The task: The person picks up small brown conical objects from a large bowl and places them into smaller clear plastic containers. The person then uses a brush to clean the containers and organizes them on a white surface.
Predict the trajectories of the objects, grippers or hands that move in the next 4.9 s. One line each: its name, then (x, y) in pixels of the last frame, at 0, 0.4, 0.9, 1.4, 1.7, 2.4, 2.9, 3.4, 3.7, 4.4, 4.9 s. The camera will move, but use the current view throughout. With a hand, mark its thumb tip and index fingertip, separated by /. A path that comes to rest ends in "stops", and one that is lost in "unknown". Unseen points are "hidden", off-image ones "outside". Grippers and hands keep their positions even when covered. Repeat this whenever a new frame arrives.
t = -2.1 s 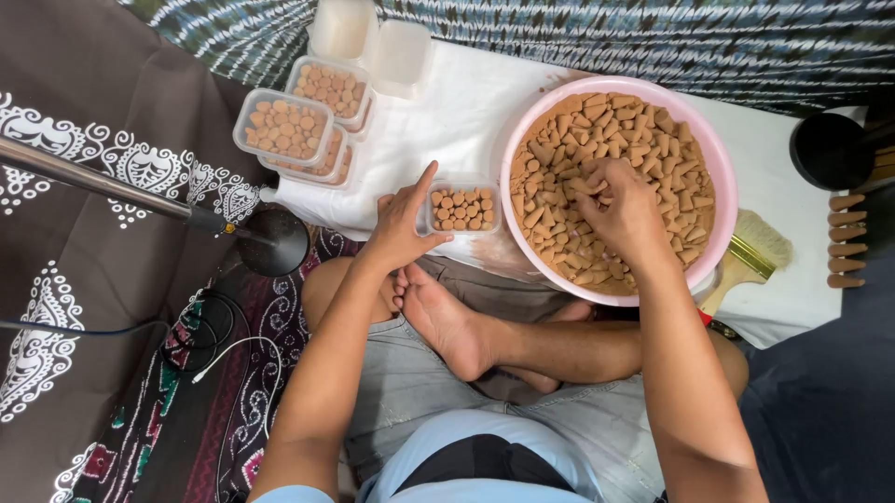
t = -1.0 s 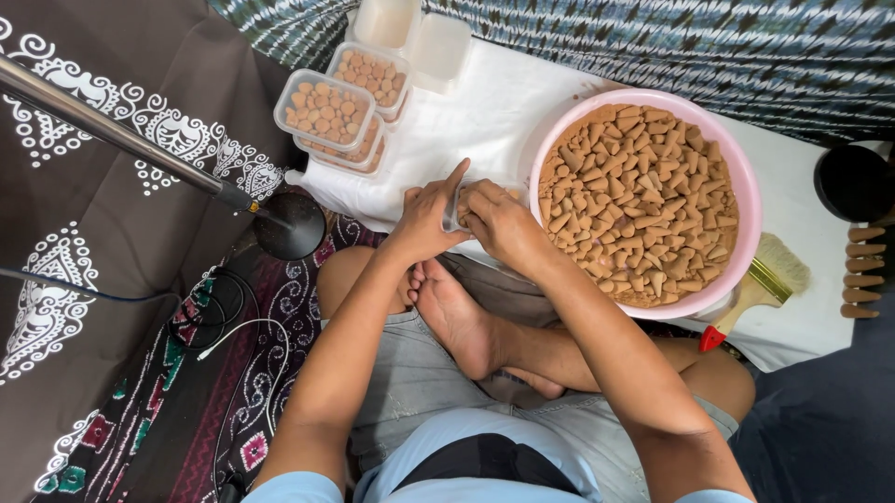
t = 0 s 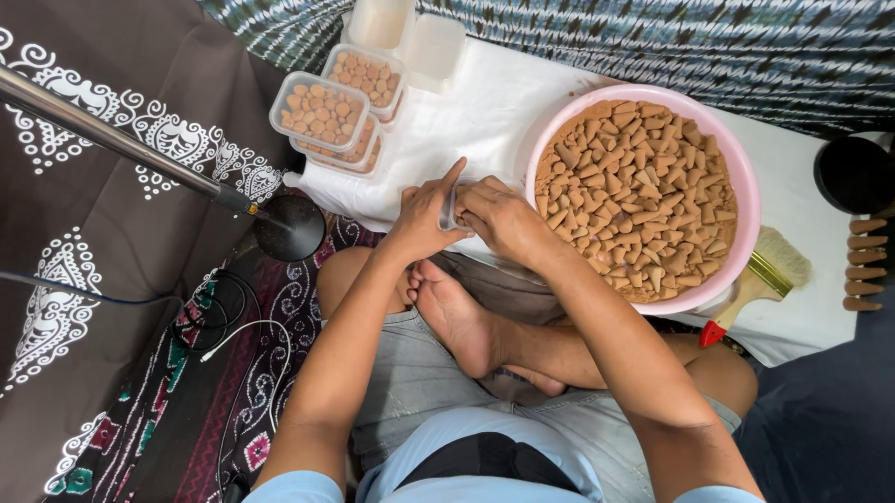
left hand: (470, 235)/(461, 157) (472, 236)/(462, 158) (471, 235)/(461, 158) (469, 234)/(460, 155) (464, 237)/(462, 217) (462, 231)/(458, 201) (462, 224)/(460, 202) (470, 233)/(464, 185) (473, 227)/(471, 204) (478, 233)/(467, 158) (478, 229)/(471, 164)
right hand: (460, 217)/(462, 214) (466, 220)/(465, 214) (466, 219)/(466, 213) (467, 221)/(464, 218) (489, 223)/(477, 224) (496, 214)/(482, 209) (481, 196)/(460, 198) (562, 210)/(543, 194) (645, 234)/(630, 218) (650, 241)/(648, 224) (577, 242)/(591, 229)

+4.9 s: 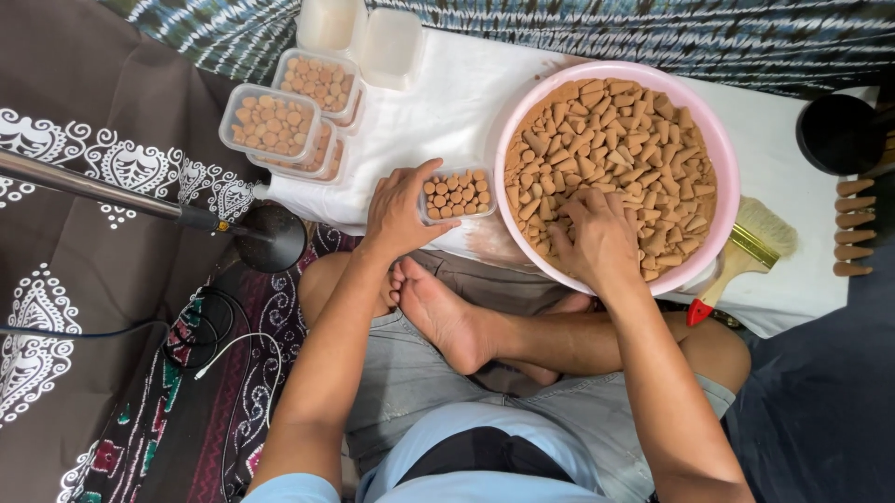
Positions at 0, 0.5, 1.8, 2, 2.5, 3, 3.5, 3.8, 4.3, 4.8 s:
small brown cone: hidden (565, 221) (479, 194) (457, 191) (447, 188) (448, 185) (443, 174) (442, 175) hidden hidden
right hand: (554, 230)/(566, 215) (552, 224)/(555, 217) (484, 205)/(480, 196) (460, 199)/(458, 191) (449, 193)/(450, 190) (452, 189)/(453, 186) (445, 174)/(446, 169) (442, 179)/(444, 176) (457, 182)/(444, 179) (469, 180)/(451, 176)

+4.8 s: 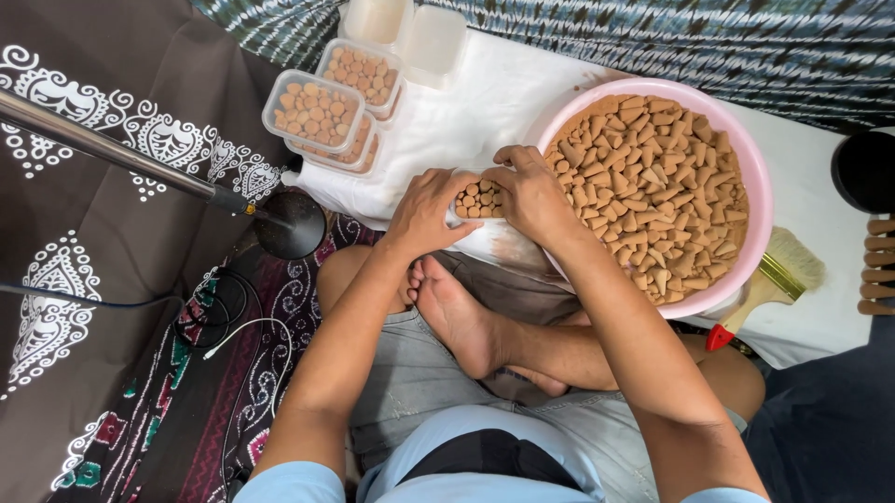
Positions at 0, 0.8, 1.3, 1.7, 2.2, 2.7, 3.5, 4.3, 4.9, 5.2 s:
small brown cone: hidden hidden hidden hidden hidden hidden hidden (723, 150) (590, 179) (572, 190)
left hand: (478, 224)/(477, 176) (477, 223)/(476, 179) (478, 221)/(476, 187) (480, 220)/(474, 176) (464, 219)/(475, 168) (477, 171)/(467, 177) (471, 170)/(478, 165) (473, 186)/(475, 164) (470, 198)/(478, 167) (476, 197)/(479, 166)
right hand: (505, 184)/(487, 179) (511, 181)/(489, 185) (518, 185)/(493, 186) (565, 192)/(544, 179) (680, 195)/(659, 182) (681, 202)/(659, 192) (734, 202)/(720, 183) (723, 168)/(726, 150) (593, 185)/(587, 161) (571, 198)/(571, 173)

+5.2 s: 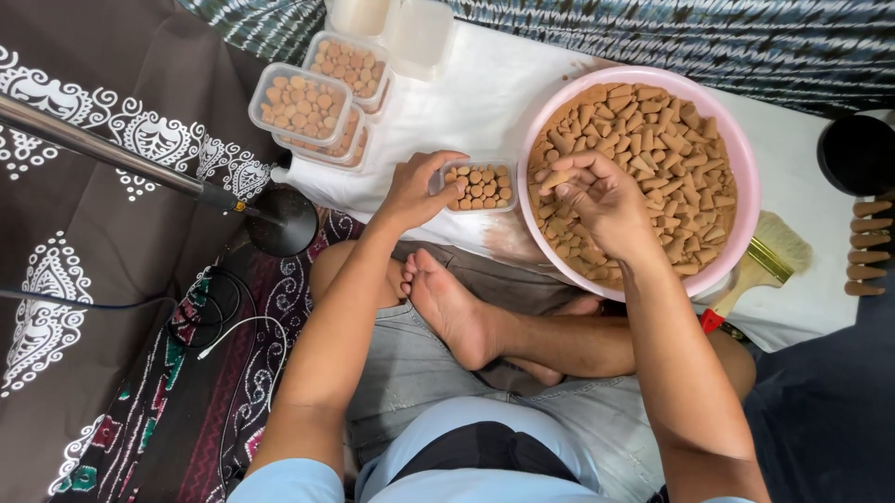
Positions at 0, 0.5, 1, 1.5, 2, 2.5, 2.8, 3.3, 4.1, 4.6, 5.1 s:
small brown cone: (557, 179) (590, 182) (622, 186) (653, 189) (470, 179) (464, 181) (466, 181) (463, 183) hidden hidden hidden
left hand: (463, 190)/(465, 159) (459, 180)/(463, 153) (463, 181)/(466, 159) (464, 184)/(467, 157) (455, 187)/(457, 166) (455, 188)/(458, 162) (456, 194)/(457, 170) (458, 190)/(458, 172) (451, 190)/(456, 170) (453, 192)/(454, 169) (434, 196)/(436, 159)
right hand: (557, 187)/(555, 162) (752, 241)/(752, 218) (726, 246)/(733, 233) (660, 206)/(649, 192) (478, 184)/(478, 175) (468, 185)/(471, 178) (471, 186)/(474, 180) (467, 190)/(464, 182) (458, 194)/(461, 189) (475, 183)/(466, 152) (510, 199)/(505, 171)

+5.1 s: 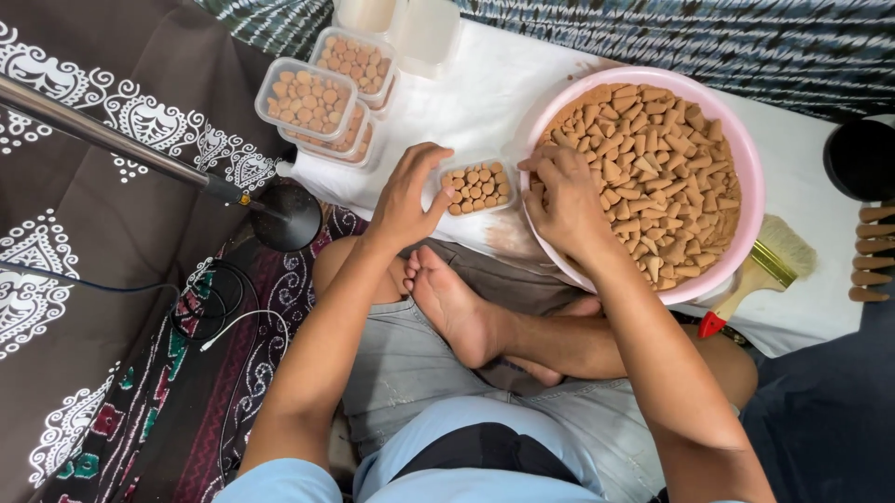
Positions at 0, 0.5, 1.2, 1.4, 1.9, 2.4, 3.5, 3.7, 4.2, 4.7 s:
small clear plastic container of cones: (477, 187) (476, 192) (475, 190) (474, 190) (472, 189) (470, 190) (499, 233) (493, 229) (461, 176) (488, 175)
left hand: (449, 189)/(453, 151) (462, 217)/(464, 188) (453, 221)/(447, 185) (455, 219)/(448, 186) (456, 225)/(452, 168) (462, 222)/(452, 161) (472, 249)/(473, 188) (465, 233)/(469, 188) (441, 155)/(442, 148) (508, 182)/(518, 160)
right hand: (525, 196)/(521, 167) (485, 206)/(483, 188) (481, 209)/(483, 203) (482, 207)/(485, 202) (491, 205)/(487, 190) (476, 193)/(466, 181) (523, 236)/(522, 194) (516, 237)/(519, 190) (579, 243)/(579, 215) (644, 242)/(685, 202)

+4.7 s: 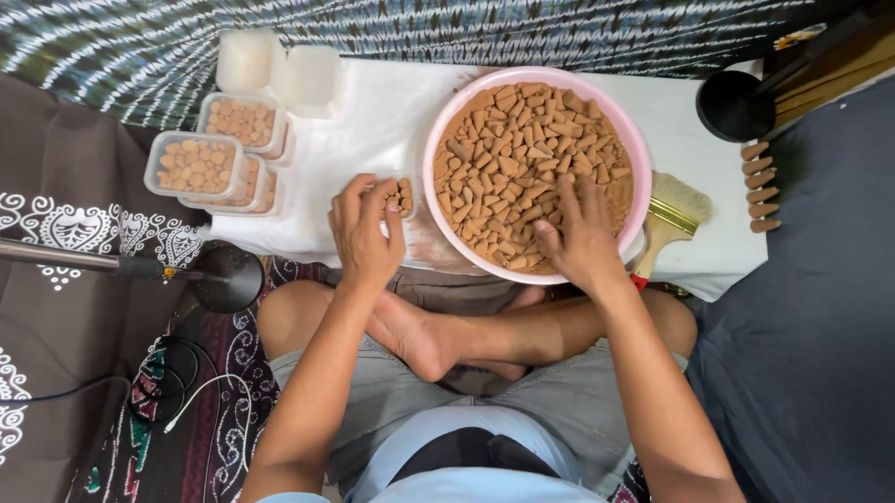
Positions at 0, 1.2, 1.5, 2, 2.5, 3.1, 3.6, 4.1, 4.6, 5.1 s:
small clear plastic container of cones: (387, 198) (383, 201) (383, 201) (383, 201) (383, 201) (383, 201) (383, 201) (383, 201) (386, 215) (386, 216)
small brown cone: hidden hidden hidden (588, 191) (487, 189) (471, 204) (471, 218) (446, 221) (369, 199) hidden
left hand: (392, 201)/(395, 180) (589, 161)/(598, 155) (595, 190)/(595, 182) (592, 197)/(594, 182) (483, 190)/(490, 177) (472, 209)/(474, 195) (478, 225)/(478, 206) (365, 224)/(335, 175) (382, 246)/(348, 182) (378, 247)/(348, 182)
right hand: (536, 224)/(560, 179) (601, 254)/(589, 247) (615, 243)/(587, 249) (605, 246)/(581, 248) (514, 232)/(507, 220) (576, 233)/(551, 242) (527, 233)/(508, 203) (447, 234)/(445, 209) (371, 208)/(366, 198) (355, 204)/(354, 200)

